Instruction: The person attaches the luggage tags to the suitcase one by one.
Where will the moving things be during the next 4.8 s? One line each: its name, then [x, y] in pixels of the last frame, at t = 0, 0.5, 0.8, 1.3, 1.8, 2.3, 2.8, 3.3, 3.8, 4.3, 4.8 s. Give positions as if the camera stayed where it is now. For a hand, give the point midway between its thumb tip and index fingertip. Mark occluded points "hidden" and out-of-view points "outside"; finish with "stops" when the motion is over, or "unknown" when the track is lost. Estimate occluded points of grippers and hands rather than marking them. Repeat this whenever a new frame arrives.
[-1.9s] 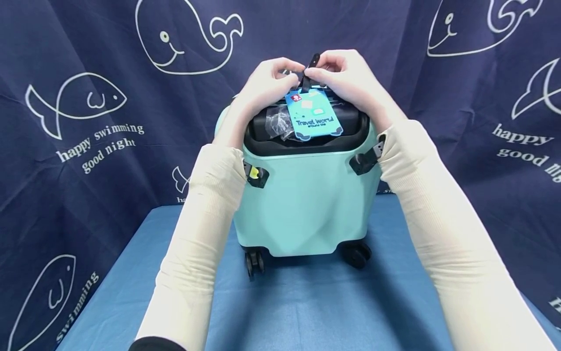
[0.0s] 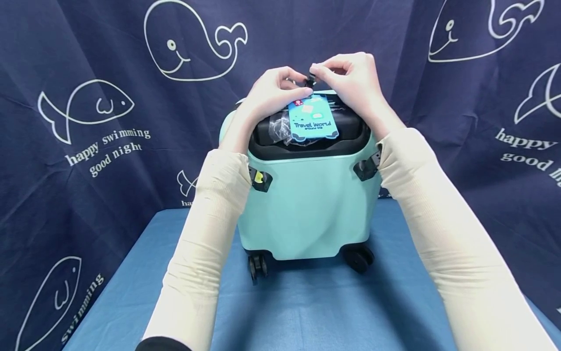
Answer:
right hand: [318, 67] [316, 71] [318, 72] stops

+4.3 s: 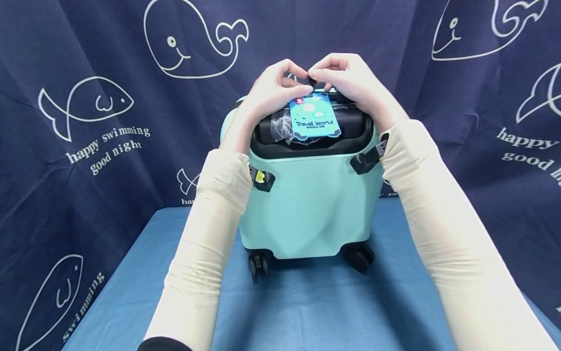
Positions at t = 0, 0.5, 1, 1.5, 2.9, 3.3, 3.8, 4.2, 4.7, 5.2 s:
left hand: [314, 82] [315, 83] [313, 82] [313, 82] [305, 81] [305, 79] [306, 90] [313, 122] [302, 113] [303, 123]

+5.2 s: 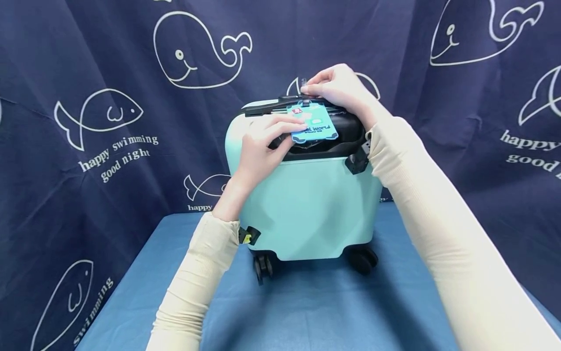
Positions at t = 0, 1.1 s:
right hand: [310, 87] [320, 82]

